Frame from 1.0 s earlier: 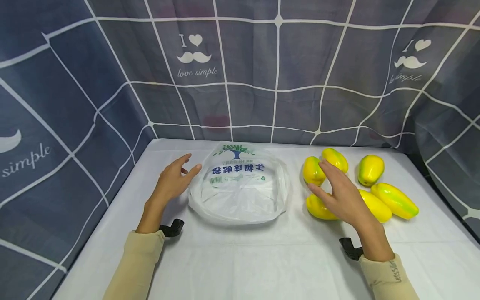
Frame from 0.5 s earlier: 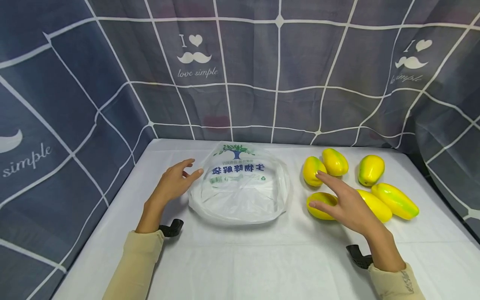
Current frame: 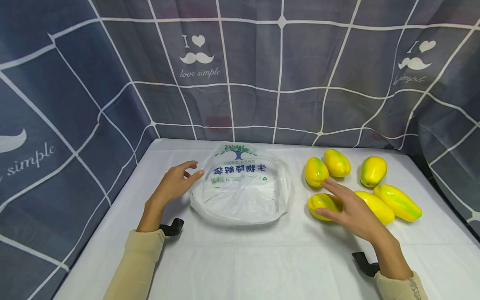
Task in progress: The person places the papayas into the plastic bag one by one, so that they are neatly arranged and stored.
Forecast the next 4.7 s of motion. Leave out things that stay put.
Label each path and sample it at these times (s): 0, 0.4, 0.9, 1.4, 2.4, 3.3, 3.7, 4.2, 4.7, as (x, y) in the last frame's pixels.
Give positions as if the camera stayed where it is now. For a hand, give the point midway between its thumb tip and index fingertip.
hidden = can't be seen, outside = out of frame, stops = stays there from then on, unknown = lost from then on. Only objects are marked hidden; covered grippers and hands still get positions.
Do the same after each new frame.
yellow papaya: (325, 206) (325, 206) (326, 206) (326, 206) (325, 203) (314, 194) (307, 193) (287, 187) (256, 174)
right hand: (318, 199) (317, 202) (317, 206) (319, 205) (321, 203) (314, 195) (308, 193) (288, 188) (255, 176)

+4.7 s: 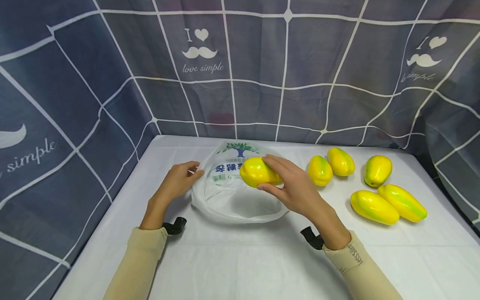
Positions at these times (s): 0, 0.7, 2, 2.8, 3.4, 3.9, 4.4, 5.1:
yellow papaya: (260, 173) (240, 156) (229, 161) (228, 164) stops
right hand: (259, 175) (237, 155) (224, 159) (223, 163) (223, 163) (224, 162) (224, 163) (227, 159)

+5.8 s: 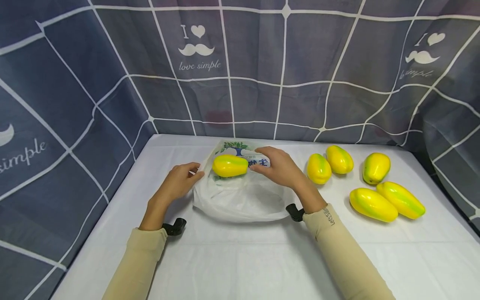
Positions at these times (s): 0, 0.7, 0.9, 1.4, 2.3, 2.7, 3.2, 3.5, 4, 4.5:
right hand: (251, 159) (279, 164) (289, 163) (310, 166) (317, 172) stops

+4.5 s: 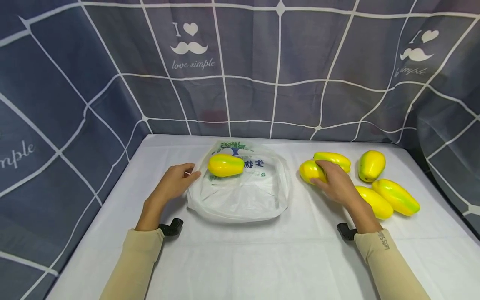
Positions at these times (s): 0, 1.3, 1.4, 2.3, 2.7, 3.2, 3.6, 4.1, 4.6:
yellow papaya: (313, 172) (313, 173) (313, 173) (312, 175) (311, 174) (305, 172) (298, 172) (282, 176) (257, 182)
right hand: (315, 171) (316, 174) (317, 174) (316, 175) (316, 174) (308, 173) (301, 173) (286, 177) (260, 183)

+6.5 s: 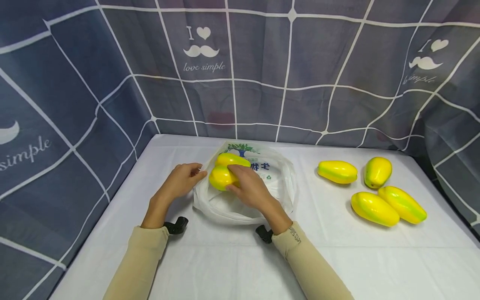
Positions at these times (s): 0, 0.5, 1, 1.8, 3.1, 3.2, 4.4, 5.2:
right hand: (225, 178) (223, 179) (223, 179) (224, 179) (260, 181) (266, 180) (314, 181) (331, 167)

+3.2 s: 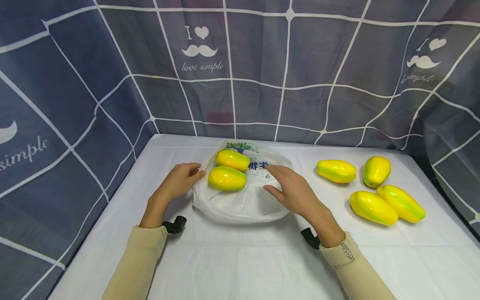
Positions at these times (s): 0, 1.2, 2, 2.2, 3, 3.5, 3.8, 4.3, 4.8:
yellow papaya: (336, 171) (336, 171) (336, 171) (334, 170) (332, 174) (332, 174) (332, 174) (330, 174) (326, 172)
right hand: (264, 179) (313, 180) (330, 166) (331, 167) (330, 173) (330, 173) (330, 174) (328, 175) (325, 172)

